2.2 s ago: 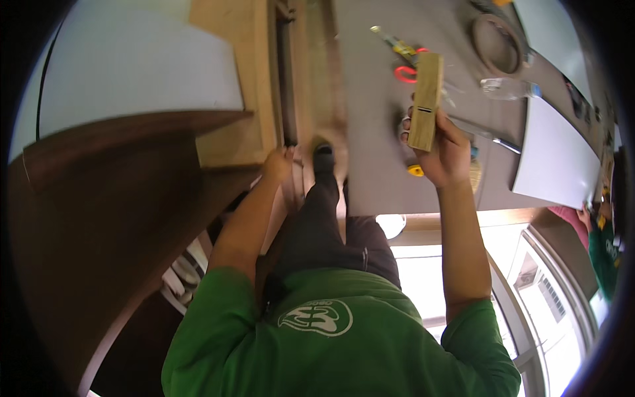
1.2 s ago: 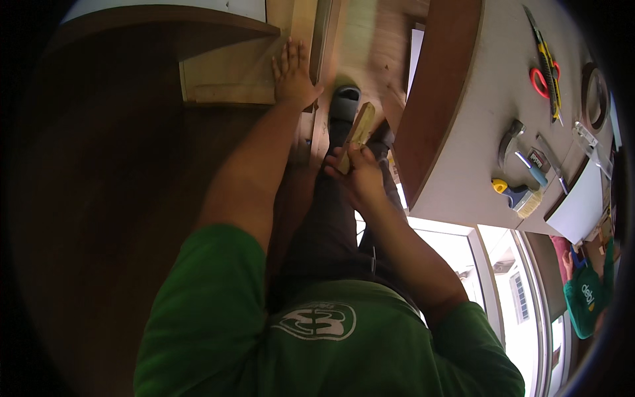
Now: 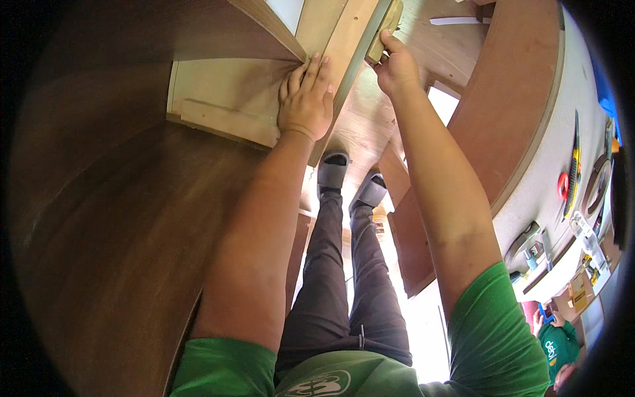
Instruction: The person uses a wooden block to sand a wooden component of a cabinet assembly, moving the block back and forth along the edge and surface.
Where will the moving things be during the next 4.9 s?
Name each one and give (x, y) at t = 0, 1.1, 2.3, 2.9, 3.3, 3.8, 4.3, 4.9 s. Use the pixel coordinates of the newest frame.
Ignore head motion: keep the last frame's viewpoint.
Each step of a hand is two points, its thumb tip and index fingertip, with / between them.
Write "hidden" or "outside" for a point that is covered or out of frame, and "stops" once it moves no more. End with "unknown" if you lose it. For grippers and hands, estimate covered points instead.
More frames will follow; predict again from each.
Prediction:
small wooden hand plane block: (385, 30) (376, 47) (353, 95) (337, 125) (332, 140) (326, 151) (313, 196) (353, 160)
right hand: (384, 30)/(376, 30) (382, 34)/(373, 30) (346, 101)/(343, 92) (329, 136)/(332, 126) (321, 151)/(327, 139) (316, 164)/(324, 153) (306, 207)/(310, 201) (357, 167)/(345, 159)

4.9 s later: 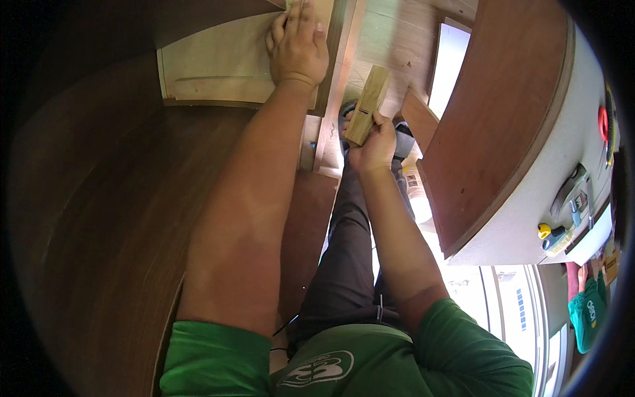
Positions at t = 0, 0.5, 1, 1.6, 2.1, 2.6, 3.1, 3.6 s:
small wooden hand plane block: (367, 105) (380, 93) (390, 93) outside outside outside outside (345, 16)
left hand: (318, 27)/(308, 1) (356, 62)/(349, 64) (354, 90)/(351, 92) (325, 62)/(321, 43) (299, 44)/(283, 23) (300, 45)/(283, 21) (301, 45)/(285, 18) (296, 44)/(279, 21)
right hand: (373, 112)/(358, 105) (394, 98)/(371, 89) (394, 98)/(373, 100) outside outside outside outside outside/(339, 3)

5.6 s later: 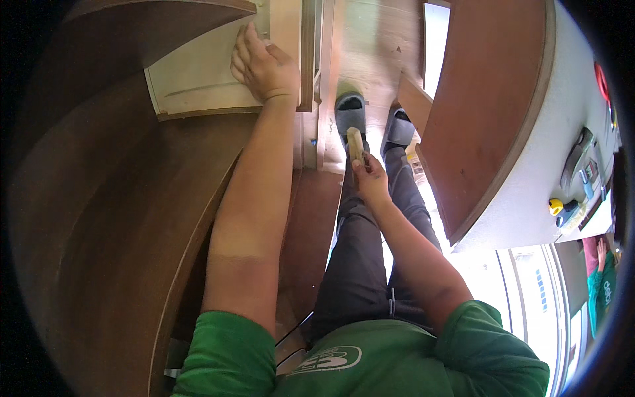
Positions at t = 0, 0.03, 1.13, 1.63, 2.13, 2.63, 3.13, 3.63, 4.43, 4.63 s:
small wooden hand plane block: (355, 151) (356, 149) (325, 73) (325, 60) (327, 75) (325, 95) (348, 155) (367, 137) (368, 167) (359, 168)
left hand: (271, 43)/(251, 24) (269, 43)/(249, 24) (312, 139)/(301, 124) (318, 153)/(316, 143) (322, 149)/(320, 140) (324, 152)/(320, 143) (317, 157)/(313, 150) (324, 105)/(314, 122) (319, 32)/(290, 3) (310, 23)/outside
right hand: (353, 163)/(357, 156) (354, 162)/(358, 155) (324, 79)/(318, 75) (318, 58)/(316, 62) (322, 81)/(320, 84) (321, 103)/(324, 111) (345, 162)/(343, 158) (365, 144)/(361, 143) (372, 173)/(363, 176) (365, 169)/(352, 174)

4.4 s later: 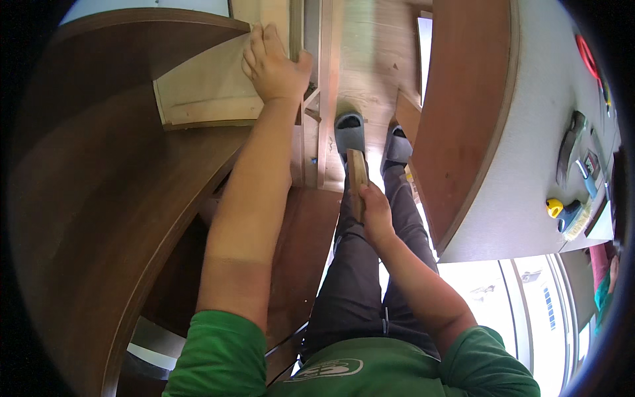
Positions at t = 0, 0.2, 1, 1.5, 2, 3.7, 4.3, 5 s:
small wooden hand plane block: (357, 183) (346, 183) (343, 170) (341, 113) outside outside (324, 22) outside
left hand: (303, 51)/(274, 25) (294, 43)/(266, 16) (281, 55)/(270, 30) (279, 14)/outside outside (279, 0)/outside stops
right hand: (360, 189)/(353, 192) (352, 183)/(340, 189) (357, 164)/(331, 169) (367, 109)/(331, 113) outside outside (322, 18)/(321, 24) outside

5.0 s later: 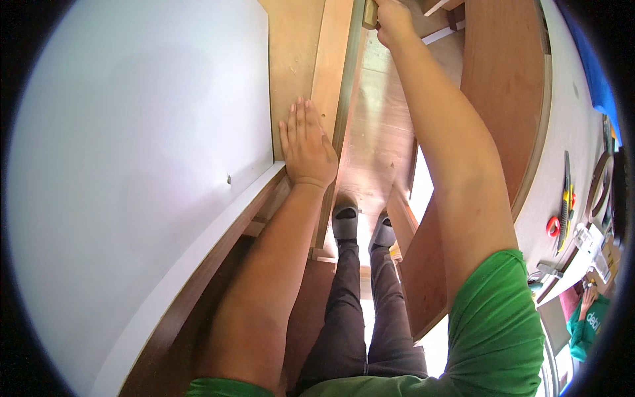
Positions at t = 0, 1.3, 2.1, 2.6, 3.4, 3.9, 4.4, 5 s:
small wooden hand plane block: (370, 12) (367, 54) (379, 27) (372, 10) (364, 42) (360, 75) (353, 106) (342, 172)
right hand: outside/(366, 0) (364, 53)/(356, 57) (383, 12)/(374, 14) outside (364, 22)/(359, 26) (357, 70)/(351, 81) (350, 106)/(347, 108) (339, 172)/(339, 170)

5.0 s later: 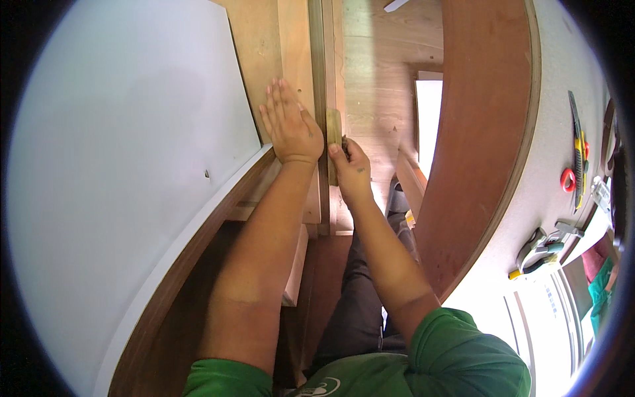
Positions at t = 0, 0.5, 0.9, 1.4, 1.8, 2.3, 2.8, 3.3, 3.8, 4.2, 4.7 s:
small wooden hand plane block: (334, 145) (350, 150) (332, 86) (334, 138) (334, 118) (334, 147) (335, 168) (341, 234) (367, 262) (375, 284) (385, 294)
left hand: (301, 106)/(281, 78) (296, 105)/(278, 81) (302, 100)/(281, 76) (298, 100)/(277, 76) (299, 98)/(279, 75) (297, 99)/(276, 73) (297, 100)/(277, 75) (296, 102)/(276, 77) (324, 108)/(293, 75) (314, 177)/(318, 154) (318, 225)/(319, 207)
right hand: (330, 145)/(332, 143) (349, 149)/(344, 146) (330, 76)/(327, 80) (329, 138)/(330, 136) (331, 116)/(330, 116) (330, 149)/(332, 144) (330, 172)/(333, 166) (340, 240)/(340, 238) (370, 270)/(373, 262) (380, 296)/(382, 283) (390, 307)/(392, 292)

